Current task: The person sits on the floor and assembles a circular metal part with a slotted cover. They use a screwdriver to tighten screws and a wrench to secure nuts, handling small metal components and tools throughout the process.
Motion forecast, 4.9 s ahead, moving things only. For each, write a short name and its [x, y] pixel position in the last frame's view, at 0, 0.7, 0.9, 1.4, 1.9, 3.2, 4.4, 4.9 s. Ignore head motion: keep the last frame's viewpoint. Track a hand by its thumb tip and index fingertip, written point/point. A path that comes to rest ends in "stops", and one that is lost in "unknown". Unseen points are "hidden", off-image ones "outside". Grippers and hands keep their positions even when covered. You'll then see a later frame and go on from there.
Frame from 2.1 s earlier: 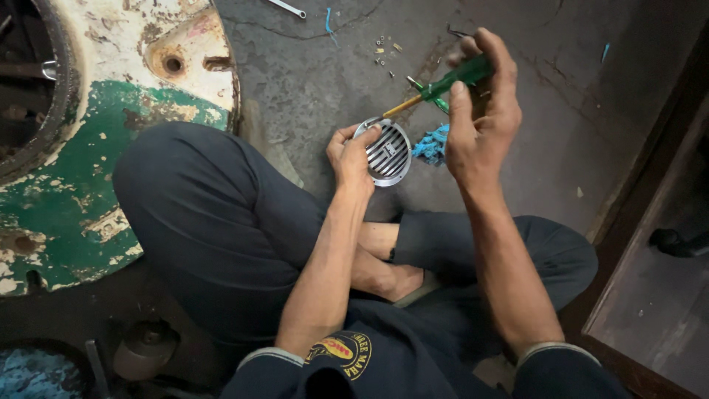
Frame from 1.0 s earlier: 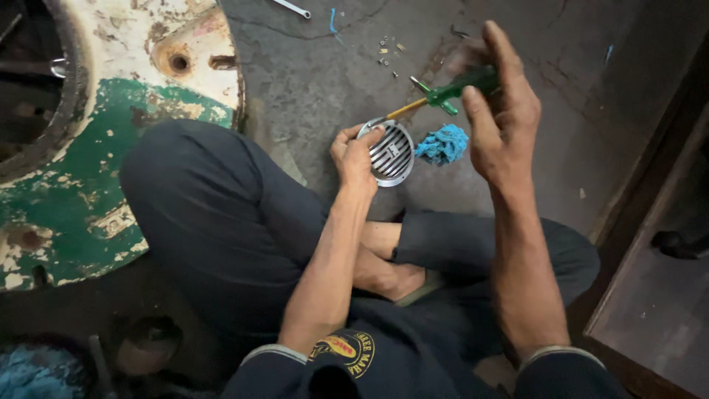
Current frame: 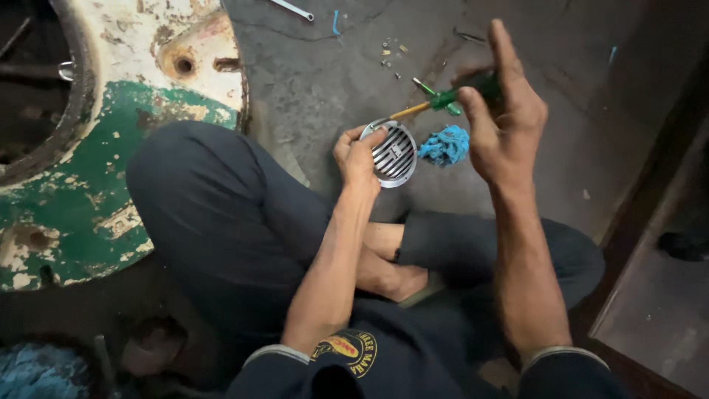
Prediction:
round chrome horn with slotted cover: [390, 154] [389, 154] [392, 153] [388, 154] [391, 156] [387, 145] [393, 137] [393, 142]
large green and yellow screwdriver: [436, 102] [430, 105] [436, 100] [434, 104] [439, 105] [529, 84] [515, 119] [515, 119]
left hand: [382, 132]/[370, 128] [383, 132]/[372, 121] [384, 130]/[374, 122] [383, 131]/[375, 124] [383, 130]/[373, 123] [397, 134]/[370, 113] [370, 147]/[367, 138] [367, 144]/[366, 137]
right hand: [458, 92]/[492, 36] [443, 108]/[476, 42] [435, 94]/[485, 29] [450, 99]/[486, 42] [451, 82]/[497, 29] [563, 55]/[594, 15] [405, 83]/[404, 79] [406, 95]/[397, 88]

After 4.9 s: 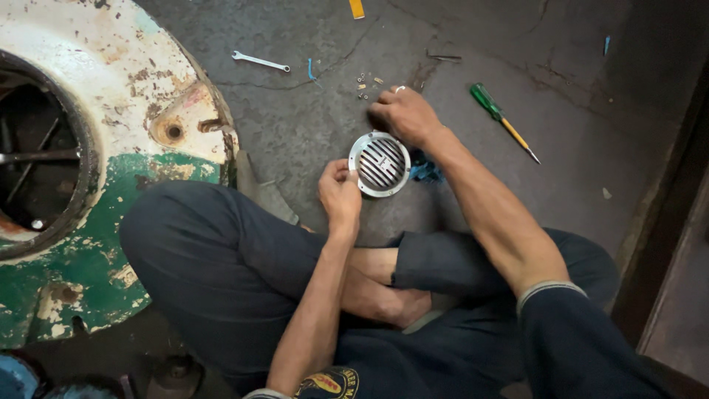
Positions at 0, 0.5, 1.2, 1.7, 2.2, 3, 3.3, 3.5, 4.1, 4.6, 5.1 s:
round chrome horn with slotted cover: [379, 164] [369, 174] [371, 177] [375, 178] [371, 181] [383, 189] [380, 192] [381, 192] [379, 186] [384, 179] [386, 174]
left hand: [354, 171]/[353, 164] [349, 158]/[355, 148] [351, 158]/[353, 149] [354, 159]/[354, 152] [362, 105]/[365, 95] [384, 160]/[383, 154] [381, 172]/[382, 169] [378, 175]/[381, 171] [378, 165]/[377, 164] [396, 176]/[378, 162] [401, 171]/[382, 164]
right hand: [386, 118]/[377, 113] [382, 128]/[380, 120] [370, 152]/[366, 148] [360, 150]/[367, 138] [367, 156]/[379, 141] [397, 176]/[414, 162] [392, 181]/[409, 164] [392, 180]/[409, 164] [389, 167]/[402, 149] [391, 164]/[403, 145] [418, 130]/[425, 114]

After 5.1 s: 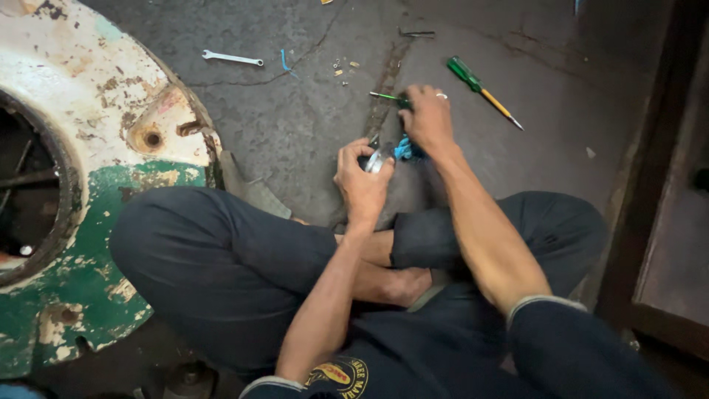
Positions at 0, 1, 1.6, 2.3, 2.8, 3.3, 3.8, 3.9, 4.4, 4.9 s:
small green tester screwdriver: [398, 100] [412, 171] stops
right hand: [403, 114]/[408, 96] [423, 180]/[423, 169] [428, 166]/[417, 164] [428, 178]/[427, 168] [428, 176]/[426, 166] [419, 182]/[423, 164] [416, 183]/[424, 169] [414, 179]/[428, 172] [410, 179]/[428, 174] [409, 178]/[426, 172]

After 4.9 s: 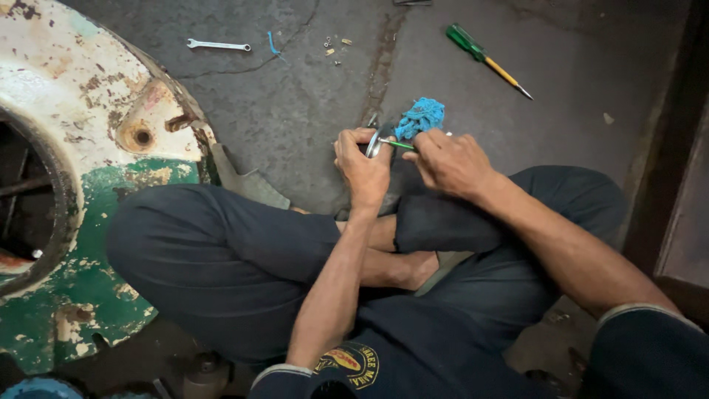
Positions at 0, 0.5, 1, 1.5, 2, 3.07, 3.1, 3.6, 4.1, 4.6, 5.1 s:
right hand: [407, 157]/[425, 149] [405, 159]/[423, 151] [409, 163]/[412, 137] [412, 162]/[411, 140] [409, 164]/[409, 145] [412, 163]/[408, 140] [413, 161]/[409, 142] [409, 162]/[409, 141] [402, 151]/[411, 143] [402, 148]/[407, 156] [418, 157]/[408, 134]

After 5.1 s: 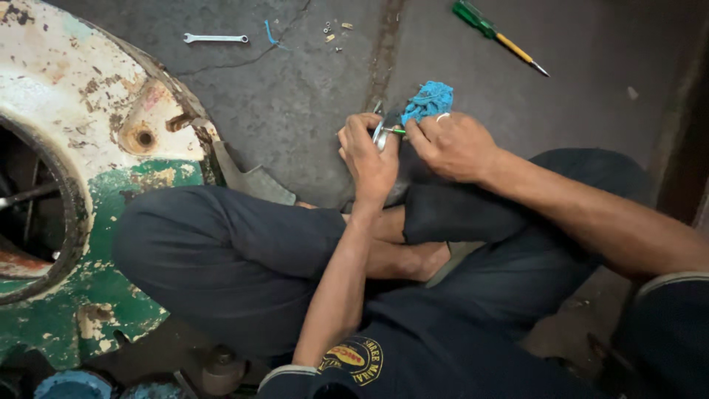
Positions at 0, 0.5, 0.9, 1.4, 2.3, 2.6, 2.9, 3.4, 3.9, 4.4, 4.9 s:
round chrome horn with slotted cover: [380, 135] [383, 136] [385, 139] [383, 139] [378, 149] stops
small green tester screwdriver: [402, 132] [400, 132] [403, 137] [406, 137] [503, 75] [505, 74] [500, 64] [533, 73] [507, 103] [503, 91] [506, 75]
left hand: [395, 131]/[376, 122] [391, 138]/[380, 110] [391, 140]/[380, 114] [389, 138]/[381, 113] [361, 137]/[345, 125] [345, 150]/[324, 137] [355, 152]/[340, 145] [22, 379]/outside [108, 315]/[89, 309] [140, 295]/[118, 288] [112, 249]/[88, 240]
right hand: [421, 145]/[410, 121] [415, 147]/[412, 133] [404, 142]/[408, 137] [404, 137]/[409, 155] [506, 82]/[496, 83] [508, 81]/[504, 73] [502, 73]/[495, 70] [532, 84]/[511, 81] [508, 113]/[485, 113] [503, 100]/[482, 101] [508, 85]/[487, 85]

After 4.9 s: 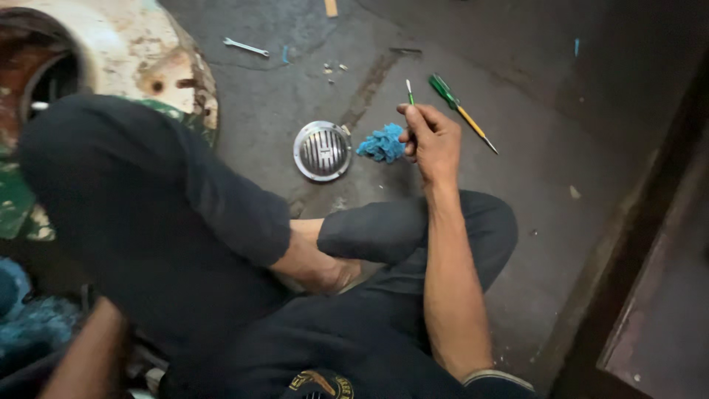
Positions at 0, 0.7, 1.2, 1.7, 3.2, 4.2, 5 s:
round chrome horn with slotted cover: [322, 152] [322, 152] [322, 152] [332, 144] [339, 145] [336, 143] [324, 132]
small green tester screwdriver: [412, 102] [384, 107] [347, 74] [371, 77] [365, 97] [356, 97] [357, 92]
left hand: [61, 127]/[48, 117] [296, 47]/[292, 35] [286, 49]/[277, 39] [315, 117]/[320, 114] [322, 123]/[333, 117] [324, 80]/[327, 73] [333, 79]/[336, 73]
right hand: [410, 108]/[401, 109] [364, 104]/[359, 98] [337, 75]/[343, 77] [353, 95]/[353, 89] [346, 112]/[347, 110] [344, 112]/[346, 111] [338, 102]/[352, 84]

